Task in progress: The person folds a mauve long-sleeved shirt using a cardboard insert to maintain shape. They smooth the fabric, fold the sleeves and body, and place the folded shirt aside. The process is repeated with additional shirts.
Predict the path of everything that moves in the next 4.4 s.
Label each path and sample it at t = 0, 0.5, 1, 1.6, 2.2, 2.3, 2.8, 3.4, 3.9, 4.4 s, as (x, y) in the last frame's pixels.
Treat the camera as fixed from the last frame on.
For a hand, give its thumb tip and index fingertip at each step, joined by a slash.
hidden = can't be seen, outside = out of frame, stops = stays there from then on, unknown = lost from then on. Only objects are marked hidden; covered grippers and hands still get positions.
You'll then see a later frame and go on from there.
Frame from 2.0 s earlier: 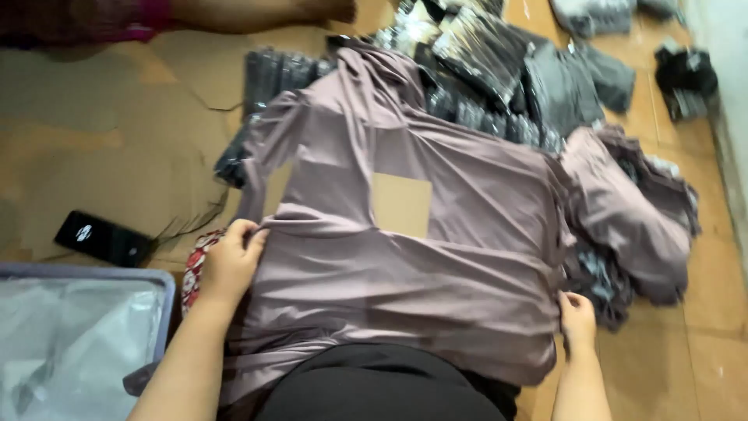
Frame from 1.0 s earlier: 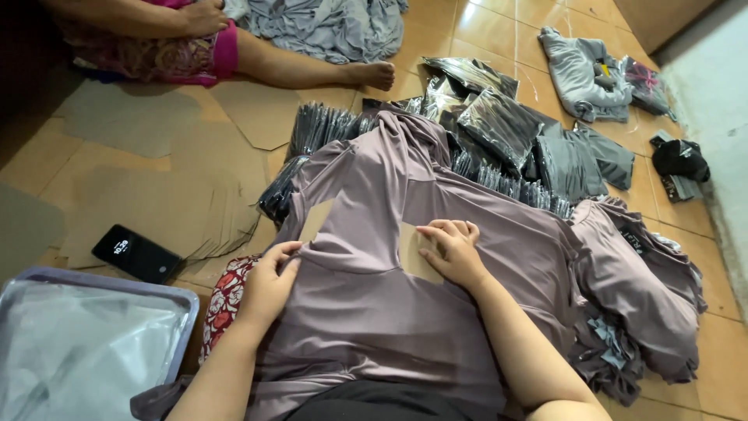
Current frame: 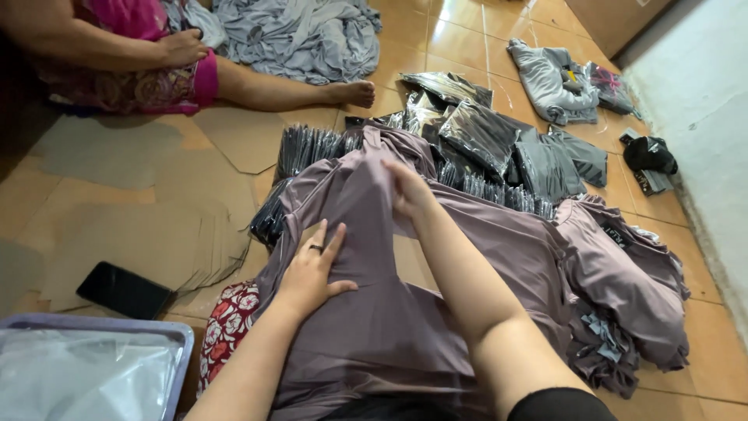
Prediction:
mauve long-sleeved shirt: (392, 298) (424, 301) (448, 303) (451, 294) (429, 296) (426, 293) (429, 293) (427, 291) (424, 294) (431, 298)
left hand: (354, 290)/(343, 226) (333, 263)/(338, 226) (322, 260)/(331, 256) (354, 260)/(359, 252) (395, 259)/(388, 235) (397, 259)/(389, 235) (397, 255)/(398, 237) (394, 254)/(394, 238) (359, 161)/(341, 168) (370, 160)/(350, 162)
right hand: (384, 159)/(379, 160) (593, 95)/(612, 83) (633, 202)/(626, 188) (573, 305)/(559, 294) (433, 236)/(435, 235) (429, 238)/(431, 237) (421, 242)/(417, 236) (422, 247)/(419, 243) stops

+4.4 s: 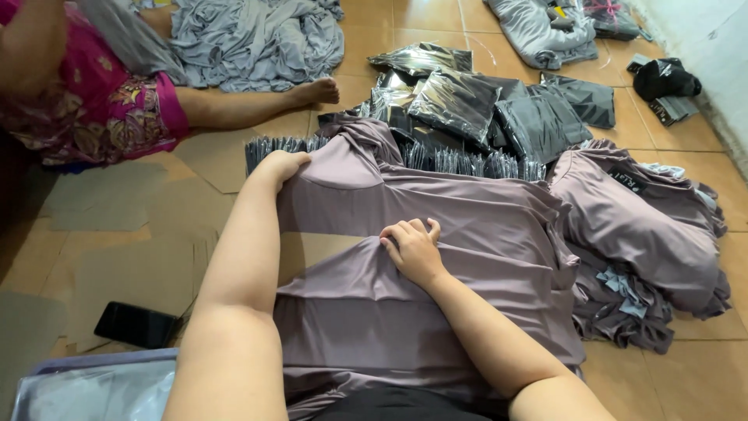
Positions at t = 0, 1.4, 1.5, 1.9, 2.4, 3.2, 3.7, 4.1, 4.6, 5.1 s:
mauve long-sleeved shirt: (403, 287) (389, 304) (390, 301) (387, 302) (383, 303) (374, 300) (368, 308) (400, 303) (417, 309) (432, 296)
left hand: (316, 160)/(301, 165) (286, 305)/(282, 312) (284, 303)/(272, 313) (280, 302)/(277, 308) (285, 305)/(271, 316) (293, 302)/(291, 304) (289, 314)/(300, 309) (289, 303)/(296, 299) (396, 294)/(408, 281) (412, 346)/(428, 281)
right hand: (383, 241)/(384, 237) (598, 266)/(585, 269) (613, 274)/(599, 276) (597, 307)/(597, 281) (553, 277)/(563, 264) (331, 176)/(339, 174) (610, 382)/(612, 378) (689, 369)/(696, 361) (553, 286)/(552, 304) (557, 288)/(570, 270)

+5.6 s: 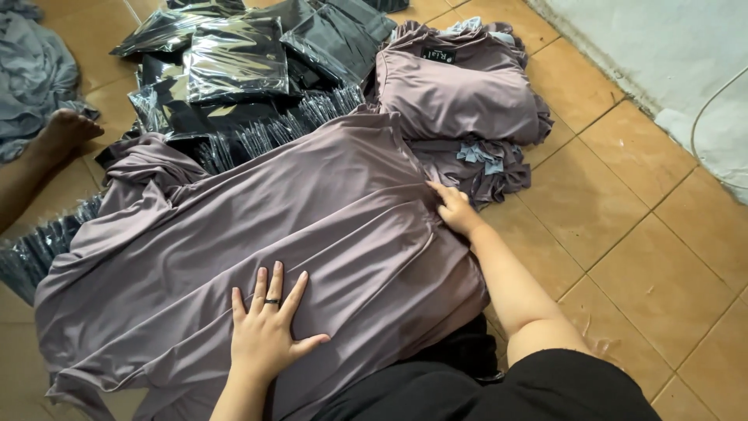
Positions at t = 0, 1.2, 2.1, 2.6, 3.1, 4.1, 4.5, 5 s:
mauve long-sleeved shirt: (313, 292) (310, 297) (309, 300) (317, 299) (245, 355) (197, 393) (250, 331) (250, 331)
left hand: (330, 341)/(304, 276) (329, 337)/(304, 277) (329, 334)/(307, 278) (317, 319)/(301, 273) (333, 283)/(331, 269) (128, 408)/(119, 388) (182, 352)/(146, 327) (209, 337)/(184, 313)
right hand: (439, 208)/(428, 183) (443, 195)/(436, 185) (384, 234)/(373, 203) (424, 232)/(419, 228) (338, 358)/(313, 328) (278, 313)/(274, 285) (337, 250)/(337, 228) (327, 253)/(316, 218)

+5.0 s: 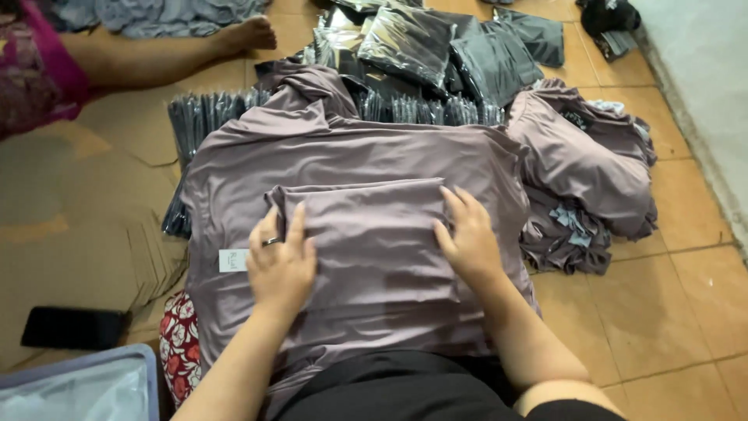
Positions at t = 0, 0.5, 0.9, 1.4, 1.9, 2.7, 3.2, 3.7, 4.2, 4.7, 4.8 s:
mauve long-sleeved shirt: (372, 246) (364, 244) (364, 246) (373, 248) (616, 263) (560, 343) (581, 345) stops
left hand: (310, 240)/(304, 209) (344, 249)/(318, 199) (294, 235)/(257, 190) (201, 217)/(206, 188) (312, 192)/(313, 169) (315, 205)/(316, 182) (259, 250)/(229, 214) (227, 308)/(153, 291) (144, 290)/(135, 279) (127, 303)/(125, 277) (126, 308)/(125, 279)
right hand: (433, 225)/(440, 191) (424, 225)/(437, 189) (437, 243)/(470, 203) (435, 242)/(432, 234) (637, 311)/(630, 311) (580, 384)/(596, 396) (552, 246)/(566, 231) (471, 193)/(487, 162) (453, 173)/(467, 144) stops

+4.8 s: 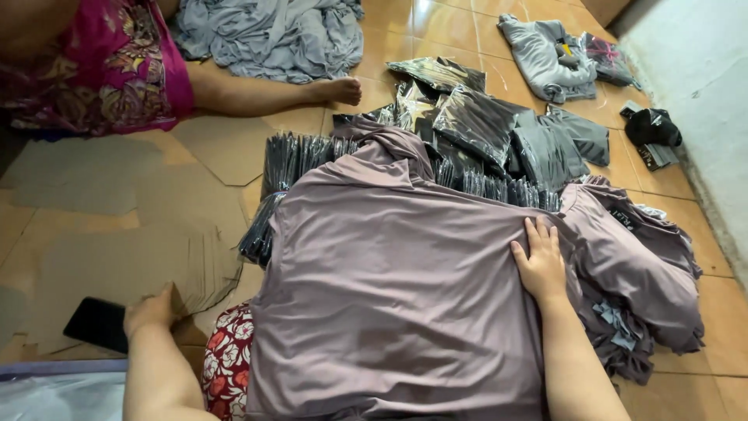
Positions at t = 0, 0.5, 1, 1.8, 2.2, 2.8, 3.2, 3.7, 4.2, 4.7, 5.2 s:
mauve long-sleeved shirt: (403, 292) (403, 292) (403, 292) (421, 300) (420, 301) (418, 310) (413, 315) (406, 312) (403, 308) (413, 302) (411, 305)
brown cardboard insert: (119, 278) (105, 275) (277, 225) (362, 290) (350, 276) (351, 284) stops
left hand: (167, 313)/(172, 284) (154, 293)/(157, 297) (199, 324)/(220, 314) (262, 338)/(253, 321) (258, 351)/(257, 348) outside/(258, 415) (246, 409)/(252, 406) outside outside outside outside
right hand: (515, 241)/(528, 219) (514, 242)/(527, 219) (479, 271)/(531, 240) (403, 346)/(376, 324) (376, 341)/(357, 317) (358, 418)/(340, 374) outside/(337, 405) (512, 401)/(499, 390) (626, 411)/(609, 391) (620, 396)/(604, 388) (638, 391)/(630, 390)

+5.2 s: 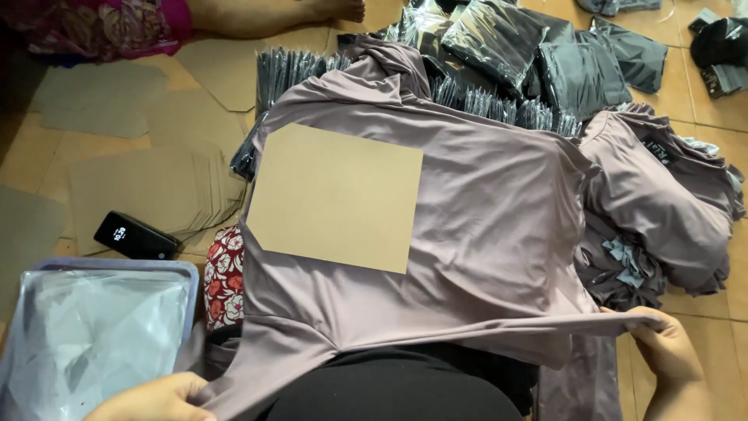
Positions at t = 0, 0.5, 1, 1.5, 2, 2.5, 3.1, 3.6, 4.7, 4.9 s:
mauve long-sleeved shirt: (415, 234) (416, 237) (415, 217) (413, 220) (421, 243) (418, 246) (404, 245) (403, 248) (391, 248) (385, 247)
brown cardboard insert: (337, 199) (337, 199) (337, 199) (337, 199) (337, 199) (337, 199) (402, 197) (403, 201) stops
left hand: outside/(202, 418) (284, 98)/(277, 82) (283, 209)/(267, 196) (245, 193)/(244, 192) (262, 223)/(260, 222) (261, 232)/(268, 233) (283, 233)/(281, 221) (287, 228)/(271, 195) (322, 220)/(298, 156) (320, 203)/(305, 154)
right hand: (631, 319)/(623, 318) (603, 254)/(599, 250) (593, 263)/(590, 256) (582, 263)/(573, 262) (630, 280)/(623, 292) (576, 274)/(586, 275) (439, 189)/(434, 173) (420, 186)/(420, 174) (397, 48)/(393, 45) outside

